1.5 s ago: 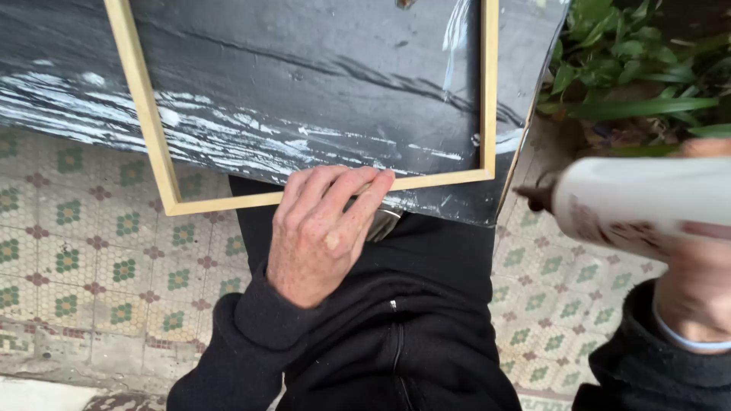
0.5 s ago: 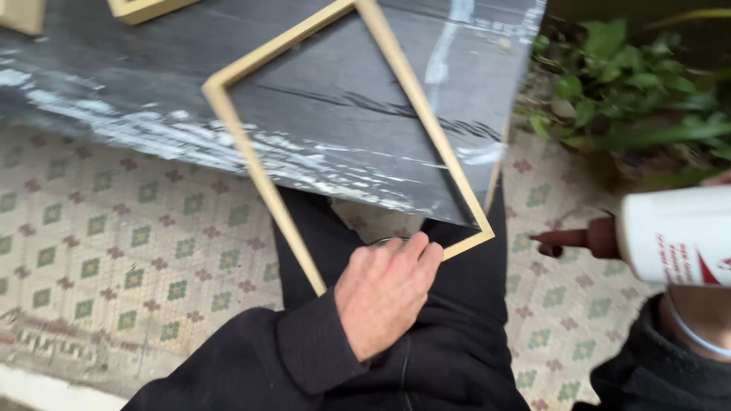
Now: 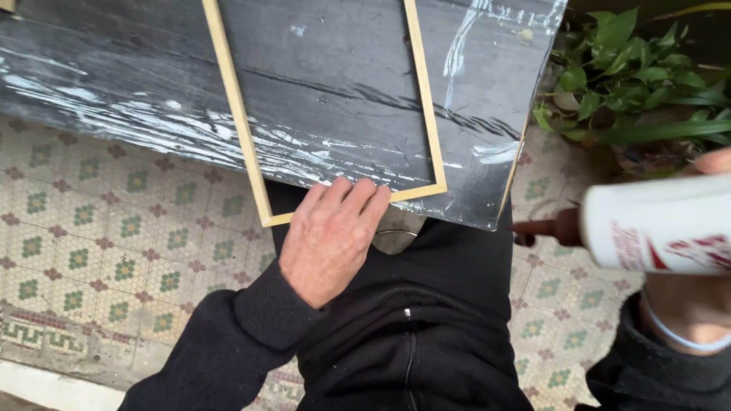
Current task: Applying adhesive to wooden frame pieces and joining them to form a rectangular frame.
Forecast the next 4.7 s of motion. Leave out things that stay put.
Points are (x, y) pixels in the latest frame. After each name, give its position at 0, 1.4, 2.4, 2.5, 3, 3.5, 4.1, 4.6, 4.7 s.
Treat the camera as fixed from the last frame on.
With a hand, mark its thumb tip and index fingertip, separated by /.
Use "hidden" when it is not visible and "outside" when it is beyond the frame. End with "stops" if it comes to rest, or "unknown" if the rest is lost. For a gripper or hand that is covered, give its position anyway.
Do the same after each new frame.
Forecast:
light wooden rectangular frame: (326, 80) (336, 97) (334, 94) (334, 95) (319, 72) (289, 66) (289, 66) (287, 68) (314, 66)
white glue bottle with brown nozzle: (668, 226) (573, 175) (570, 185) (571, 188) (646, 168) (97, 183) outside (44, 39) (44, 39)
left hand: (363, 216)/(380, 185) (374, 210)/(383, 176) (376, 210)/(382, 175) (376, 211)/(383, 176) (379, 218)/(373, 172) (145, 216)/(41, 137) (17, 50)/outside (241, 176)/(250, 147) (267, 176)/(280, 151)
right hand: outside/(698, 188) (554, 199)/(590, 137) (533, 209)/(588, 146) (533, 215)/(582, 156) outside/(683, 127) (261, 293)/(243, 260) (449, 206)/(468, 153) (349, 259)/(336, 209) (357, 256)/(344, 205)

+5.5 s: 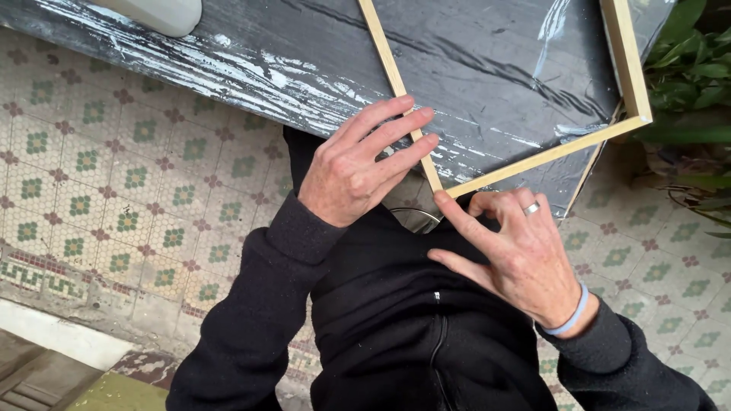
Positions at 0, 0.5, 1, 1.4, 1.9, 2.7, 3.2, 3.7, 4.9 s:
light wooden rectangular frame: (497, 51) (502, 28) (476, 45) (463, 52) (473, 50) (519, 32) (451, 24) (429, 36) (429, 35)
left hand: (412, 156)/(433, 132) (522, 187)/(549, 136) (426, 193)/(454, 166) (424, 191)/(446, 168) (424, 192)/(449, 169) (565, 110)/(578, 72) (381, 142)/(407, 118) (432, 170)/(453, 148) (432, 169)/(453, 146)
right hand: (441, 255)/(443, 196) (594, 252)/(580, 211) (531, 233)/(535, 194) (507, 232)/(502, 196) (510, 237)/(506, 203) (638, 253)/(651, 217) (579, 232)/(559, 190) (523, 219)/(522, 178) (519, 223)/(518, 168)

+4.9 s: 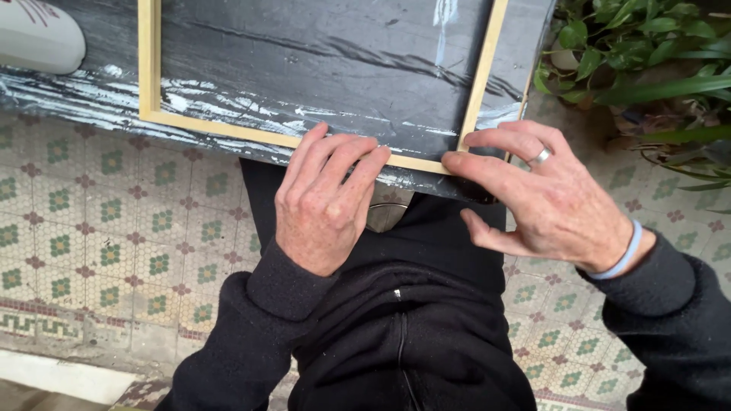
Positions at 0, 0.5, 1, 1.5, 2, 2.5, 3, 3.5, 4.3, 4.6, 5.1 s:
light wooden rectangular frame: (318, 43) (319, 42) (327, 50) (331, 45) (343, 56) (330, 64) (331, 64) (338, 61) (329, 64) stops
left hand: (368, 174)/(381, 148) (369, 174)/(381, 148) (371, 176)/(382, 150) (503, 89)/(470, 55) (379, 219)/(405, 177) (383, 205)/(396, 171) (386, 209)/(397, 173) (441, 262)/(444, 231) (397, 218)/(408, 189) (396, 210)/(407, 185) (393, 216)/(407, 185)
right hand: (471, 214)/(453, 160) (477, 222)/(456, 177) (497, 250)/(480, 205) (624, 242)/(610, 160) (596, 236)/(552, 164) (479, 249)/(470, 185) (544, 225)/(488, 168) (550, 277)/(466, 205) (468, 232)/(460, 176) (466, 216)/(457, 171) (479, 214)/(463, 180)

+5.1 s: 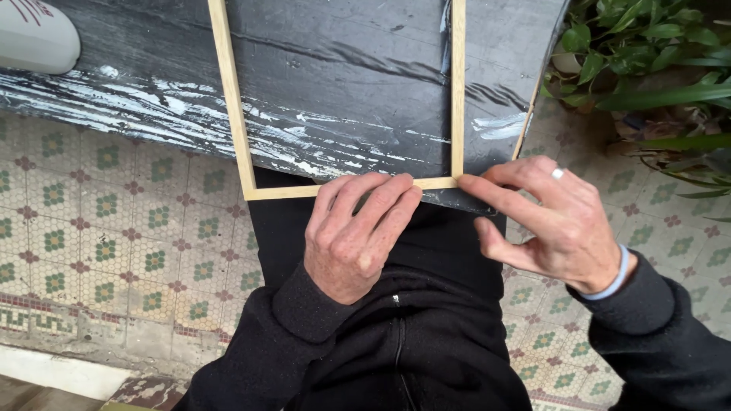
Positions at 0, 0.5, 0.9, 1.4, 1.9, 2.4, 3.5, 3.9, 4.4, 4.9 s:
light wooden rectangular frame: (340, 59) (339, 60) (341, 60) (345, 59) (347, 59) (345, 57) outside outside outside (411, 4)
left hand: (398, 216)/(413, 186) (397, 218)/(413, 186) (398, 217)/(414, 187) (400, 214)/(417, 187) (400, 215)/(416, 186) (400, 216)/(417, 186) (569, 357)/(577, 277) outside/(629, 294) (492, 257)/(491, 243) (466, 136)/(487, 126)
right hand: (484, 217)/(471, 183) (474, 219)/(459, 186) (482, 220)/(466, 181) (489, 223)/(481, 188) (475, 252)/(515, 181) (478, 248)/(501, 193) outside/(669, 146) outside outside (703, 286)/(618, 238)

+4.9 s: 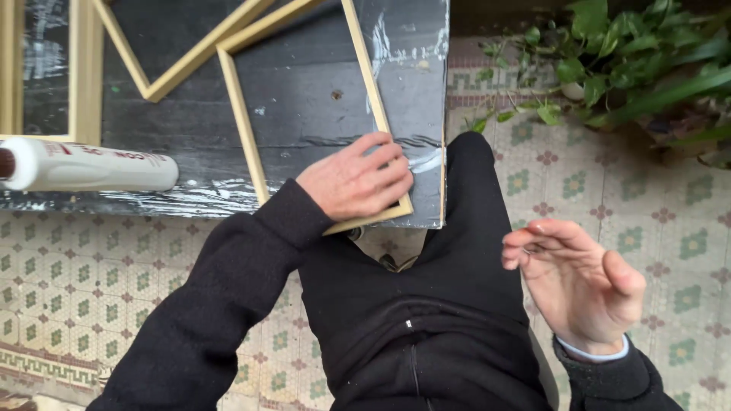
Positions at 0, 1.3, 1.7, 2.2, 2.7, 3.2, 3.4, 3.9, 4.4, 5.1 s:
light wooden rectangular frame: (314, 120) (137, 404) (201, 366) (248, 340) (200, 357) (194, 355) (179, 355) (172, 348) (162, 348) (166, 347)
left hand: (389, 181)/(400, 171) (278, 375)/(282, 339) (288, 352)/(285, 319) (285, 325)/(276, 304) (282, 332)/(272, 299) (274, 337)/(263, 300) (273, 336)/(265, 304) (279, 335)/(271, 302) (281, 332)/(276, 303) (281, 334)/(277, 304)
right hand: (624, 256)/(540, 231) (369, 370)/(364, 270) (416, 361)/(417, 273) (397, 342)/(378, 246) (402, 348)/(335, 289) (392, 393)/(352, 300) (399, 397)/(352, 301) (392, 408)/(338, 321) (363, 379)/(332, 311) (356, 378)/(327, 316)

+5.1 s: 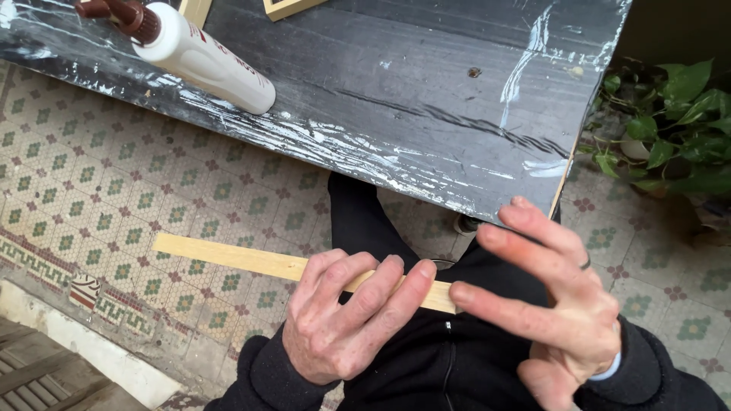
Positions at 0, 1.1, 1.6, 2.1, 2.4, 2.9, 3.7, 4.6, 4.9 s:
light wooden rectangular frame: (308, 269) (323, 271) (318, 270) (312, 268) (308, 270) (298, 266) (188, 333) (128, 364) (139, 342)
left hand: (399, 297)/(424, 264) (403, 304)/(426, 266) (406, 302)/(429, 266) (398, 298)/(425, 257) (404, 298)/(429, 259) (403, 298)/(430, 255) (252, 321)/(251, 276) (196, 340)/(178, 297) (214, 324)/(198, 288)
right hand: (532, 371)/(470, 294) (526, 398)/(470, 311) (514, 375)/(470, 306) (602, 320)/(478, 268) (557, 398)/(485, 284) (625, 261)/(529, 235) (407, 244)/(417, 232) (212, 316)/(181, 265) (214, 305)/(206, 227)

